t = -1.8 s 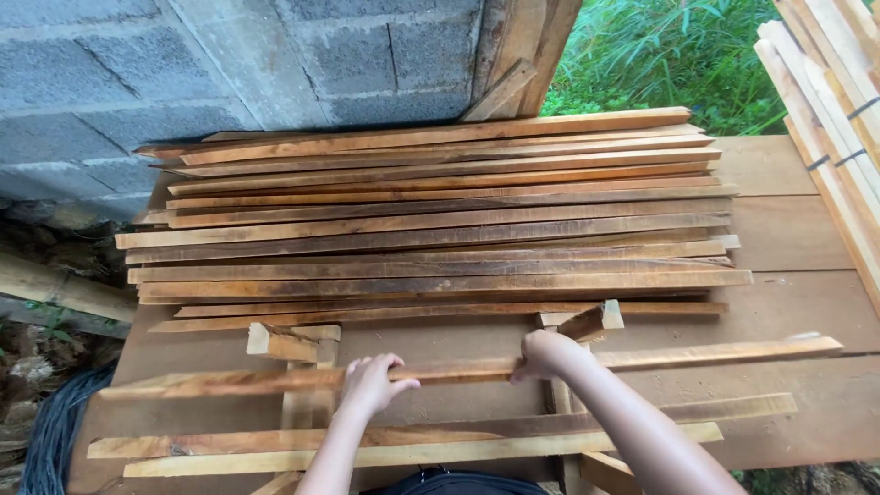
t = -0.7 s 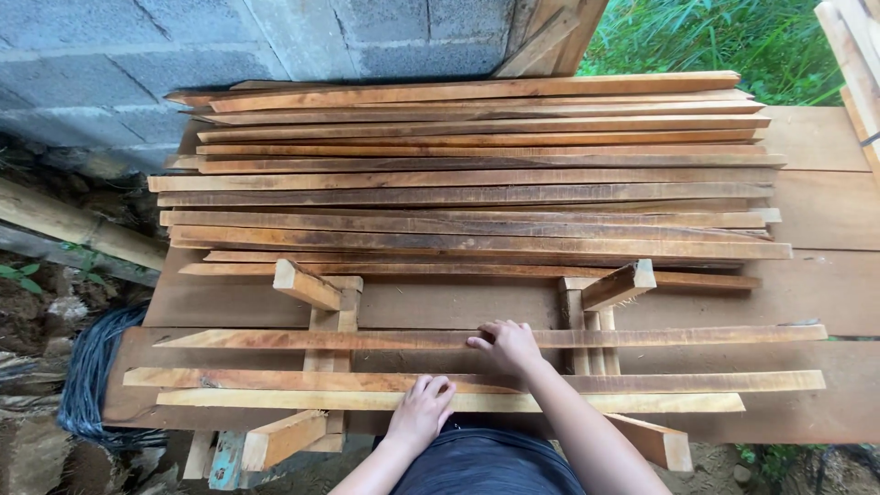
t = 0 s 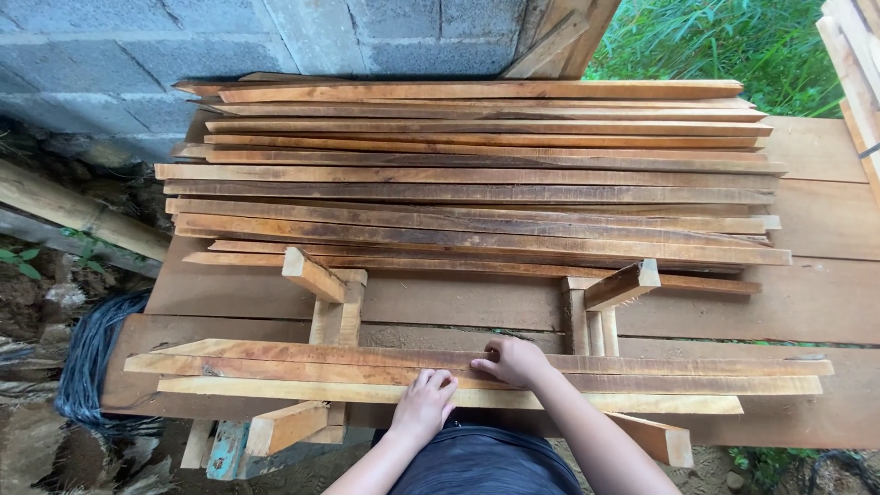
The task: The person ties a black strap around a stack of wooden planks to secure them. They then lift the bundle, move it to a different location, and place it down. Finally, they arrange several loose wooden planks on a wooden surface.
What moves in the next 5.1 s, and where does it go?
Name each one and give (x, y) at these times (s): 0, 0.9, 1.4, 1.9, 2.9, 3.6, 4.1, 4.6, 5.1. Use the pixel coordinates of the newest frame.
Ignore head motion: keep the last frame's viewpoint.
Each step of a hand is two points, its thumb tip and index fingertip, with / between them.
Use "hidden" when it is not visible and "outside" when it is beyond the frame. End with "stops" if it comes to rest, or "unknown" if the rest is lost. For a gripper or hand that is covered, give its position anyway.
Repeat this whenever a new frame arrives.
brown wooden plank with pointed end: (488, 362) (496, 343) (491, 353) (478, 351) (477, 360) hidden hidden hidden (475, 355)
light orange wooden plank: (481, 91) (481, 91) (481, 91) (481, 91) (481, 91) (481, 91) (473, 110) (497, 157) (500, 311)
left hand: (453, 407)/(452, 382) (451, 408)/(451, 381) (450, 406)/(451, 384) (451, 406)/(453, 385) (460, 400)/(452, 384) (442, 134)/(429, 117) (415, 123)/(407, 108) (434, 165)/(410, 153) (431, 327)/(402, 307)
right hand: (471, 364)/(490, 355) (473, 352)/(494, 336) (470, 359)/(488, 344) (469, 359)/(484, 342) (455, 366)/(481, 363) (517, 125)/(534, 110) (541, 118)/(551, 102) (570, 174)/(589, 168) (580, 320)/(602, 319)

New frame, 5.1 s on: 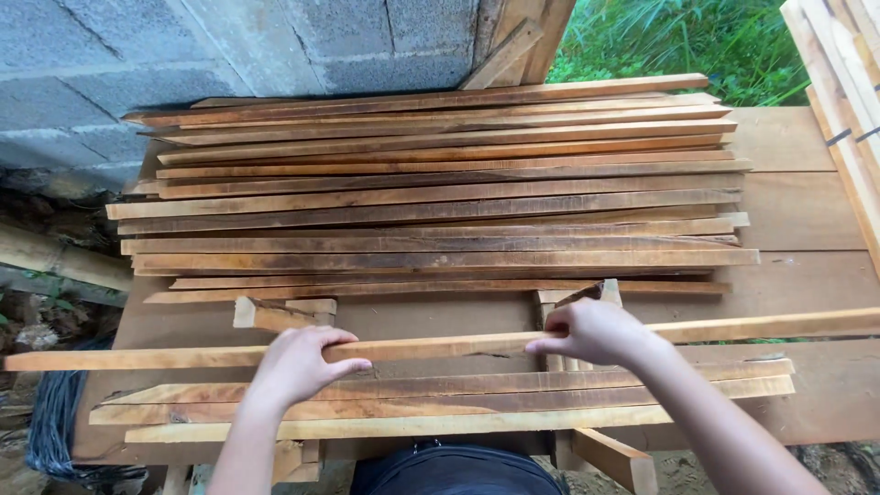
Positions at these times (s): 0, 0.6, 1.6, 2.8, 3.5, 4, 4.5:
brown wooden plank with pointed end: (447, 385) (447, 385) (447, 385) (447, 385) (447, 385) (433, 364) (428, 346)
light orange wooden plank: (447, 346) (435, 338) (439, 360) (439, 360) (447, 358) (416, 348) (408, 340)
left hand: (376, 368)/(350, 346) (370, 357)/(358, 333) (415, 434)/(417, 386) (415, 429)/(416, 382) (419, 429)/(418, 383) (405, 421)/(418, 373) (416, 437)/(407, 369)
right hand: (529, 351)/(557, 344) (485, 352)/(501, 330) (437, 363)/(455, 352) (436, 361)/(451, 345) (432, 388)/(454, 349) (429, 371)/(451, 334) (435, 352)/(444, 327)

